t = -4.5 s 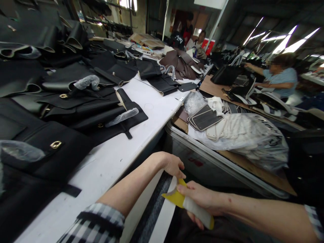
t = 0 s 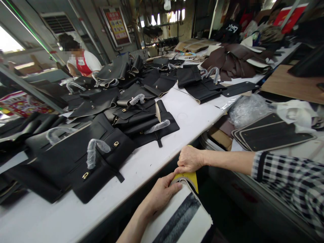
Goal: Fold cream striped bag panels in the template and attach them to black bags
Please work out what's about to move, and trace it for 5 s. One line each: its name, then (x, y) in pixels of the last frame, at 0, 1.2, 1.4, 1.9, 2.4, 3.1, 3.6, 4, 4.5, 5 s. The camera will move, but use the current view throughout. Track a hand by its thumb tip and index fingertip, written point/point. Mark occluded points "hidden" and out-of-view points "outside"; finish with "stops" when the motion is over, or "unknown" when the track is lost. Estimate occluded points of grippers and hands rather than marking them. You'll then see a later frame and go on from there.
yellow plastic scraper: (189, 178) (191, 180) (191, 181) (193, 190) (194, 198) (198, 204) (207, 181) (197, 180) (199, 187) (206, 195)
black bag with cream striped panel: (178, 219) (178, 221) (177, 221) (174, 229) (166, 242) (167, 242) (167, 237) (166, 239) (165, 242) outside
left hand: (182, 185)/(185, 178) (180, 183)/(181, 188) (180, 183)/(181, 188) (183, 186)/(182, 192) (181, 185)/(185, 183) (186, 187)/(187, 183) (185, 186)/(185, 186) (184, 186)/(187, 184) (184, 187)/(188, 185) (195, 198)/(192, 191)
right hand: (176, 171)/(185, 167) (175, 171)/(185, 170) (176, 171)/(186, 172) (179, 174)/(188, 178) (183, 180)/(193, 185) (184, 186)/(194, 190) (201, 174)/(197, 192) (190, 189)/(189, 184) (190, 193)/(190, 189) (198, 204)/(195, 194)

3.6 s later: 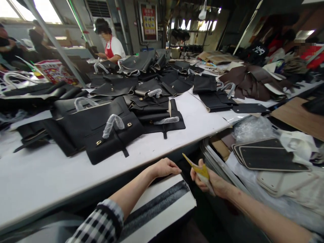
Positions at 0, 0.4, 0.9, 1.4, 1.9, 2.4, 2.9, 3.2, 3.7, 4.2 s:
yellow plastic scraper: (201, 173) (192, 171) (193, 176) (197, 184) (198, 186) (152, 186) (117, 194) (106, 196) (98, 204) (97, 203)
black bag with cream striped panel: (157, 206) (156, 207) (155, 210) (156, 211) (160, 210) (143, 224) (136, 220) (132, 218) (133, 217) (128, 219)
left hand: (182, 172)/(180, 174) (181, 173)/(182, 172) (180, 173)/(183, 174) (187, 183)/(186, 179) (187, 186)/(186, 172) (83, 213)/(101, 205) unknown
right hand: (198, 164)/(190, 181) (185, 175)/(184, 173) (185, 178)/(184, 177) (189, 188)/(188, 183) (188, 190)/(189, 183) (145, 182)/(159, 180) (99, 193)/(115, 190) (81, 202)/(103, 195) (70, 218)/(96, 202) (68, 227)/(93, 208)

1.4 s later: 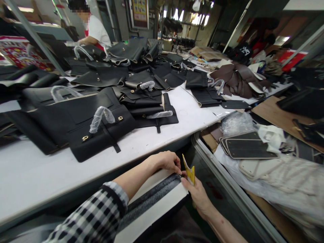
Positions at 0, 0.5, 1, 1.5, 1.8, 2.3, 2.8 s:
yellow plastic scraper: (190, 175) (191, 176) (147, 180) (109, 190) (97, 194) (88, 202) (87, 202)
black bag with cream striped panel: (151, 202) (155, 202) (138, 217) (131, 214) (127, 212) (127, 211) (123, 213)
left hand: (181, 175)/(179, 171) (182, 177)/(179, 165) (71, 213)/(91, 203) unknown
right hand: (183, 179)/(181, 174) (182, 181)/(182, 175) (140, 177)/(154, 173) (88, 191)/(107, 186) (68, 202)/(93, 193) (55, 220)/(85, 201) (52, 230)/(83, 207)

